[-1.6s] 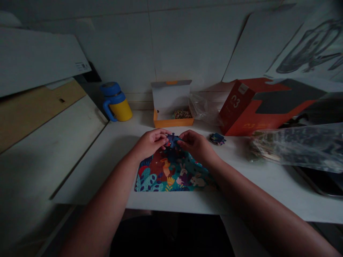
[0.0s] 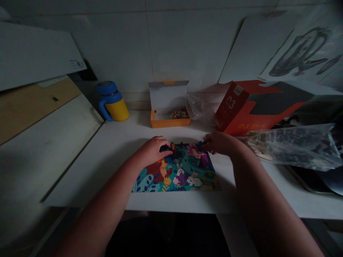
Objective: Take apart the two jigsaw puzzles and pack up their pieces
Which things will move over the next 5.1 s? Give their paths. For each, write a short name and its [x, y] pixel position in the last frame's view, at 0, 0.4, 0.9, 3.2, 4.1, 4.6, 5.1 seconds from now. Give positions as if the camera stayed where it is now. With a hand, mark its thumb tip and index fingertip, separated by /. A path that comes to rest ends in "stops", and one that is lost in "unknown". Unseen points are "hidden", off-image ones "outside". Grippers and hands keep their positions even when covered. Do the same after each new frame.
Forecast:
bunch of blue puzzle pieces: [201, 145] [201, 146] [198, 144] [216, 136] stops
bunch of pink and purple puzzle pieces: [195, 151] [195, 151] [195, 151] [195, 151] [193, 149] [197, 146] [179, 142]
left hand: [172, 152]/[171, 149] [172, 155]/[171, 150] [170, 156]/[171, 149] [167, 143]/[168, 142] [152, 157]/[151, 145] [152, 149]/[153, 147] [165, 144]/[168, 139]
right hand: [203, 148]/[207, 151] [202, 149]/[209, 153] [200, 147]/[205, 148] [217, 137]/[220, 136] [191, 154]/[195, 144] [197, 146]/[195, 142] [181, 143]/[182, 138]

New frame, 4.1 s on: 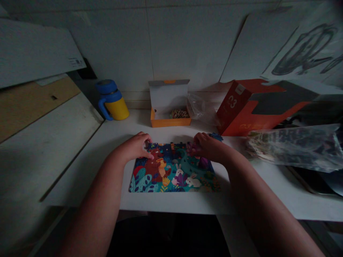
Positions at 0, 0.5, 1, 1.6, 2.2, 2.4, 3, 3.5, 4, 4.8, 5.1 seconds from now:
bunch of pink and purple puzzle pieces: [193, 148] [197, 146] [179, 142] [173, 141] [176, 139] [176, 138] [192, 136] [189, 141] [187, 144] [185, 144] [183, 142]
left hand: [152, 157]/[151, 145] [152, 149]/[153, 146] [165, 143]/[168, 138] [170, 145]/[175, 136] [173, 144]/[174, 135] [174, 144]/[172, 136] [161, 135]/[162, 134] [181, 158]/[177, 143] [181, 160]/[179, 144] [174, 145]/[177, 142] [173, 141]/[174, 139]
right hand: [192, 154]/[195, 144] [197, 146]/[196, 142] [181, 143]/[182, 138] [178, 141]/[178, 139] [178, 138]/[181, 140] [178, 137]/[181, 139] [190, 135]/[193, 131] [186, 140]/[186, 140] [183, 145]/[183, 143] [184, 145]/[186, 143] [183, 142]/[184, 142]

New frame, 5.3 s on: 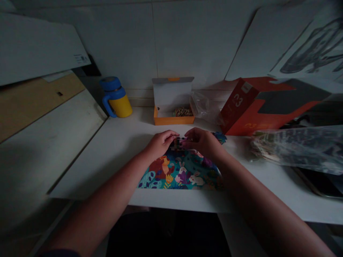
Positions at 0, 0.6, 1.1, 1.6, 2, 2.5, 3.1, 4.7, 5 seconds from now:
bunch of pink and purple puzzle pieces: [183, 141] [180, 138] [186, 139] [185, 136] [182, 140] [179, 140] [179, 137] [223, 133] [222, 134]
left hand: [175, 137]/[179, 136] [175, 136]/[178, 132] [167, 153]/[164, 143] [169, 148]/[167, 144] [170, 143]/[168, 141] [176, 145]/[178, 141] [175, 139]/[176, 135] [173, 143]/[173, 139] [172, 143]/[173, 140]
right hand: [182, 144]/[185, 138] [178, 143]/[182, 136] [183, 141]/[185, 140] [181, 137]/[185, 138] [178, 142]/[181, 142] [180, 144]/[182, 137] [181, 140]/[181, 137] [224, 133]/[227, 136] [220, 133]/[224, 134]

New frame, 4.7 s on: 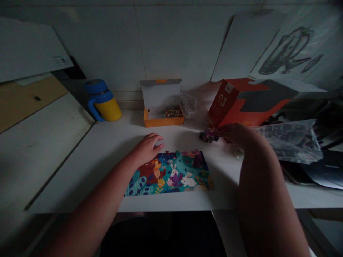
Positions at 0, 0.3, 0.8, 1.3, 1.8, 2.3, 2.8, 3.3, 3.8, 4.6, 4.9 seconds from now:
colorful animal jigsaw puzzle: [169, 172] [169, 172] [169, 172] [163, 168] [164, 152] [161, 156] stops
bunch of dark multicolored puzzle pieces: hidden hidden hidden hidden [155, 142] [154, 142] [153, 141] [152, 135] [165, 141] stops
left hand: [163, 145]/[164, 141] [162, 145]/[164, 141] [154, 139]/[156, 138] [146, 134]/[149, 135] [141, 136]/[143, 135] [160, 150]/[157, 140] [155, 144]/[156, 141] [154, 137]/[152, 133] [164, 146]/[167, 139] [162, 141]/[161, 137] [165, 146]/[166, 139]
right hand: [212, 133]/[215, 135] [209, 132]/[212, 133] [208, 131]/[213, 131] [170, 190]/[158, 159] [171, 166]/[167, 143] [174, 158]/[174, 141] [172, 158]/[174, 141] [167, 162]/[162, 153] [173, 141]/[173, 141] [175, 135]/[174, 137] [173, 141]/[170, 139]

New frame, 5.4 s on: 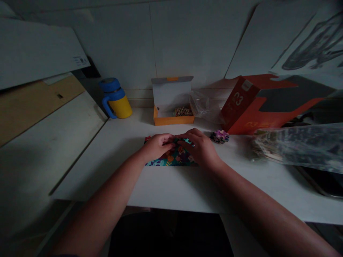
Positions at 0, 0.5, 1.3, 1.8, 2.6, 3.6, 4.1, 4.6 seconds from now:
left hand: [176, 146]/[179, 140] [175, 142]/[175, 137] [154, 141]/[150, 135] [152, 148]/[148, 139] [172, 141]/[170, 138] [163, 151]/[160, 141] [160, 155]/[159, 144] [159, 152]/[159, 149]
right hand: [181, 141]/[178, 137] [180, 146]/[179, 134] [183, 143]/[182, 140] [179, 149]/[178, 147] [181, 140]/[183, 138] [183, 139]/[183, 139] [180, 143]/[180, 143] [180, 144]/[180, 143]

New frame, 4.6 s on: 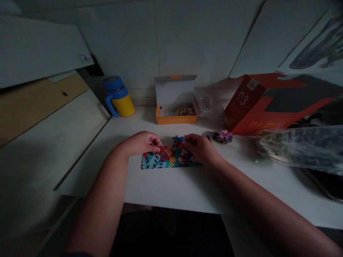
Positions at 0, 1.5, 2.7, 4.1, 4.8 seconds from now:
teal leaf-patterned puzzle pieces: hidden [148, 164] [148, 164] [151, 163] [163, 145]
left hand: [161, 151]/[161, 148] [150, 159]/[150, 148] [165, 141]/[166, 139] [148, 172]/[147, 159] [160, 145]/[162, 142]

